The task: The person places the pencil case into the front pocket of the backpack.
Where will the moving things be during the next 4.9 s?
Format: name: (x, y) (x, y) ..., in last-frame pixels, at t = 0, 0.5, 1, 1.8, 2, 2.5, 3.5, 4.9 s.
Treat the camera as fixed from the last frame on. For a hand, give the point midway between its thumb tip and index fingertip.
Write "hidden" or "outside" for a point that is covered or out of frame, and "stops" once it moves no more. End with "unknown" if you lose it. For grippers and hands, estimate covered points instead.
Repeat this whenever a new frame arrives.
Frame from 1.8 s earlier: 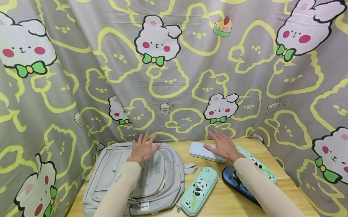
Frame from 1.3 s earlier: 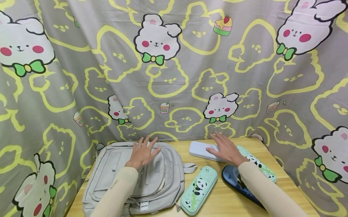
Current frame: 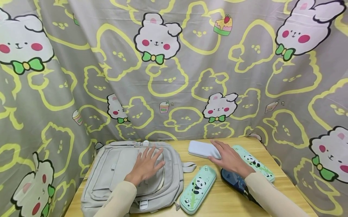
left hand: (163, 157) (162, 159) (161, 162) (163, 166) (163, 168) (164, 171) (165, 175) (166, 176)
right hand: (211, 150) (214, 154) (219, 161) (230, 174) (232, 176) (237, 181) (240, 184) (240, 183)

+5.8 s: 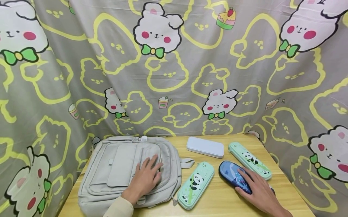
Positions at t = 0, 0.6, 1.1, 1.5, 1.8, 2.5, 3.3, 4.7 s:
dark blue pencil case: (241, 180) (241, 180) (241, 180) (241, 180) (241, 180) (241, 180) (242, 183) (231, 170)
left hand: (161, 169) (158, 170) (155, 170) (152, 169) (149, 169) (145, 166) (138, 163) (131, 159)

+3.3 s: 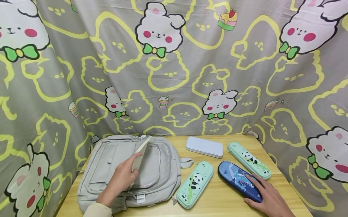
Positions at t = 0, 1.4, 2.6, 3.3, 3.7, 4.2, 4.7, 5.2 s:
dark blue pencil case: (242, 182) (232, 169) (207, 163) (192, 163) (184, 164) (176, 165) (169, 166) (167, 167)
left hand: (138, 162) (132, 158) stops
right hand: (246, 189) (237, 175) (213, 169) (197, 168) (190, 168) (181, 169) (175, 171) (172, 172)

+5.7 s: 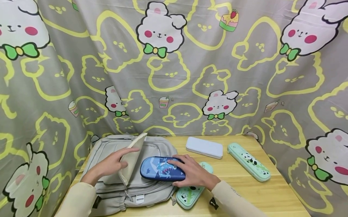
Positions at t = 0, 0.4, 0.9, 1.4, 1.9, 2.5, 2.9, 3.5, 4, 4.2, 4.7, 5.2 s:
dark blue pencil case: (164, 169) (163, 170) (160, 171) (155, 173) (152, 173) (148, 174) (148, 173) (150, 172) (150, 173) (150, 173) (147, 173) (143, 173)
right hand: (169, 173) (168, 175) (165, 175) (160, 178) unknown

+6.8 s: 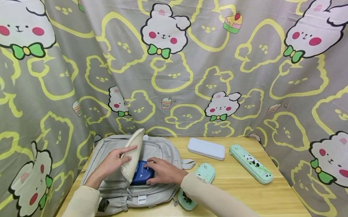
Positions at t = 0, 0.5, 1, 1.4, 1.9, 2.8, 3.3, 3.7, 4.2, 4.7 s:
right hand: (144, 177) (141, 178) (146, 175) (149, 173) (150, 173) (145, 173) (144, 174) (145, 177) (152, 178) (162, 178)

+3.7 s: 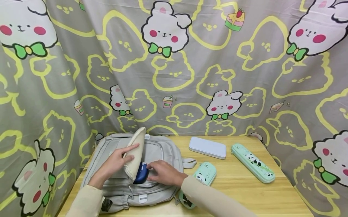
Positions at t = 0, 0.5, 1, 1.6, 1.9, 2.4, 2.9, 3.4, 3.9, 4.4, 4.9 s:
mint green panda pencil case: (201, 178) (201, 178) (201, 178) (201, 178) (201, 178) (201, 178) (201, 178) (204, 187) (205, 189) (207, 189) (210, 189)
right hand: (147, 175) (153, 177) (163, 177) (176, 177) (181, 177) (188, 179) (192, 178) (197, 178) (202, 179) (207, 181) (211, 181)

